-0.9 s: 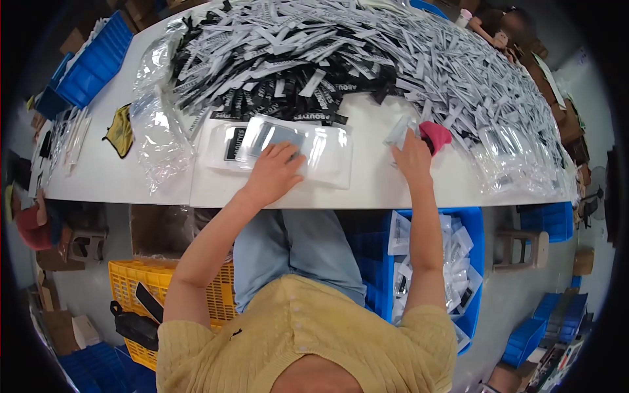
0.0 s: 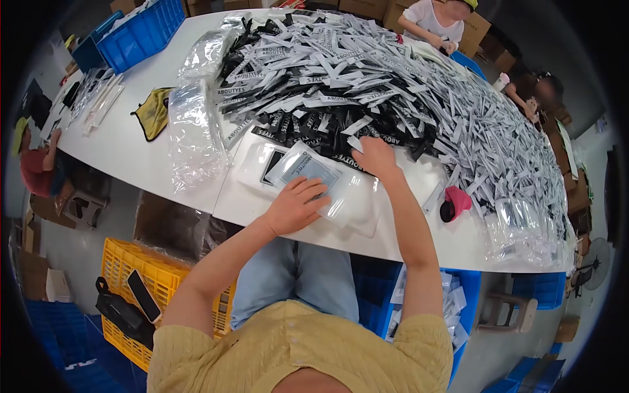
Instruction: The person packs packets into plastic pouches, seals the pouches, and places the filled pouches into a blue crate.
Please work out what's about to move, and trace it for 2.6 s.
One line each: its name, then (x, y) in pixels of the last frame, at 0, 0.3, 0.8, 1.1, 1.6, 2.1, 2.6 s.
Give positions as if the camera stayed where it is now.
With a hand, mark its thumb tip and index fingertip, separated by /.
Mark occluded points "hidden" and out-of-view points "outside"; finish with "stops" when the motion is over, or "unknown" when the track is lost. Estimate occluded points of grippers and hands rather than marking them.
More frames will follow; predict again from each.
clear plastic pouch with blue-grey insert: (310, 177) (308, 174) (307, 175) (304, 177) (280, 206) (288, 179) (301, 171)
small bunch of black and white packets: (357, 144) (384, 144) (392, 157) (392, 202) (355, 206) (337, 205) (292, 217)
left hand: (317, 212)/(328, 198) (319, 218)/(327, 199) (316, 206)/(323, 193) (317, 186)/(321, 175) (311, 232)/(332, 221) (308, 214)/(315, 207) (282, 190)/(287, 182)
right hand: (355, 147)/(366, 146) (376, 145)/(382, 152) (381, 143)/(382, 147) (385, 203)/(385, 211) (341, 196)/(343, 200) (317, 211)/(326, 211) (298, 223)/(300, 215)

